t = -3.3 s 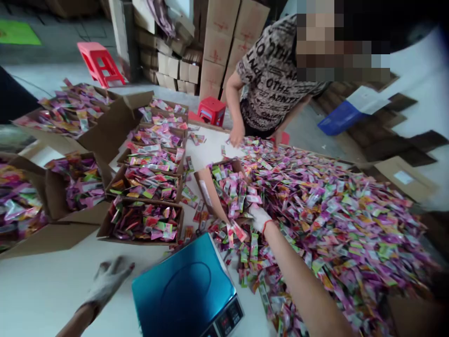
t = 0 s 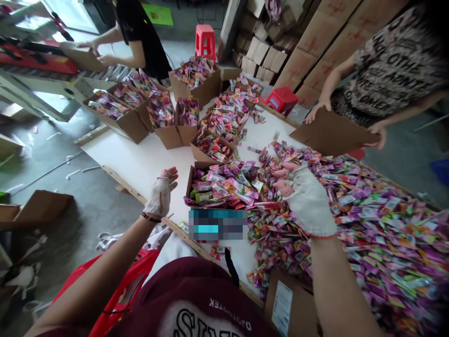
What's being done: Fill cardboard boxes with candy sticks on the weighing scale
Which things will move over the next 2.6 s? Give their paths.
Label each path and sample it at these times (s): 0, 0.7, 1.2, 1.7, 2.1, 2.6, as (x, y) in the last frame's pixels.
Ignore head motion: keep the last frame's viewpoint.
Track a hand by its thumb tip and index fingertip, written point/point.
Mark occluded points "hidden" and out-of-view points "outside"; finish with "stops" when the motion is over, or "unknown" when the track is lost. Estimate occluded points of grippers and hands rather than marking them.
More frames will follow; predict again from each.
handful of wrapped candy sticks: hidden (233, 175) (316, 173) hidden hidden hidden
handful of wrapped candy sticks: hidden hidden hidden hidden (221, 179) (315, 172)
left hand: (165, 167)/(176, 170) (201, 191)/(206, 175) (190, 185)/(194, 176) (182, 184)/(186, 176) (183, 188)/(185, 179) (180, 188)/(184, 180)
right hand: (276, 180)/(280, 167) (231, 195)/(228, 175) (300, 180)/(308, 175) (314, 202)/(325, 194) (221, 184)/(215, 170) (316, 186)/(324, 178)

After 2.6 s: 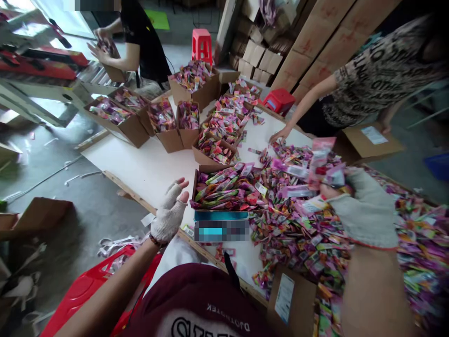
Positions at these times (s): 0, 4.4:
left hand: (186, 192)/(188, 184) (176, 191)/(184, 193)
right hand: (320, 186)/(327, 178) (271, 186)/(272, 174)

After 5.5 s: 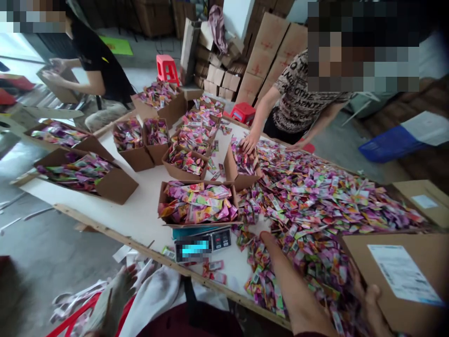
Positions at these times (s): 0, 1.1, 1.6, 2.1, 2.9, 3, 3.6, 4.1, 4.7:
bunch of wrapped candy sticks: hidden (202, 197) (231, 183) (209, 180) (226, 172) (228, 178) (215, 185) (224, 193) hidden
left hand: (126, 263)/(137, 263) (137, 254)/(144, 254) (162, 208)/(154, 181) (193, 187)/(193, 191) (202, 179)/(197, 193) (208, 179)/(200, 195) (198, 183)/(186, 197) (218, 192)/(213, 201) (153, 213)/(156, 205)

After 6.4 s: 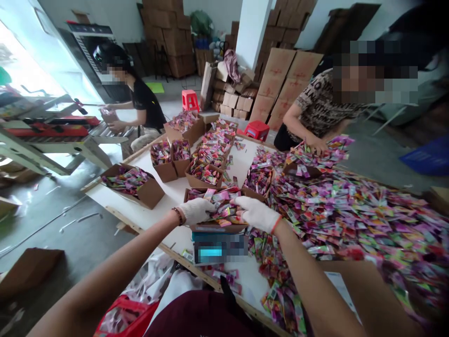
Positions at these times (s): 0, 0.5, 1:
left hand: (207, 213)/(213, 214) (169, 218)/(171, 216) (169, 221)/(170, 218)
right hand: (238, 212)/(228, 205) (263, 209)/(260, 206) (249, 209)/(245, 207)

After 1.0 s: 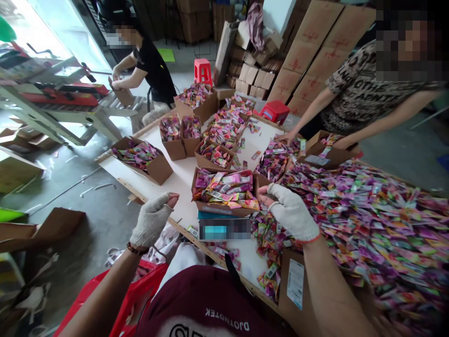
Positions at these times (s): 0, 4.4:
left hand: (177, 199)/(178, 197) (149, 173)/(149, 177)

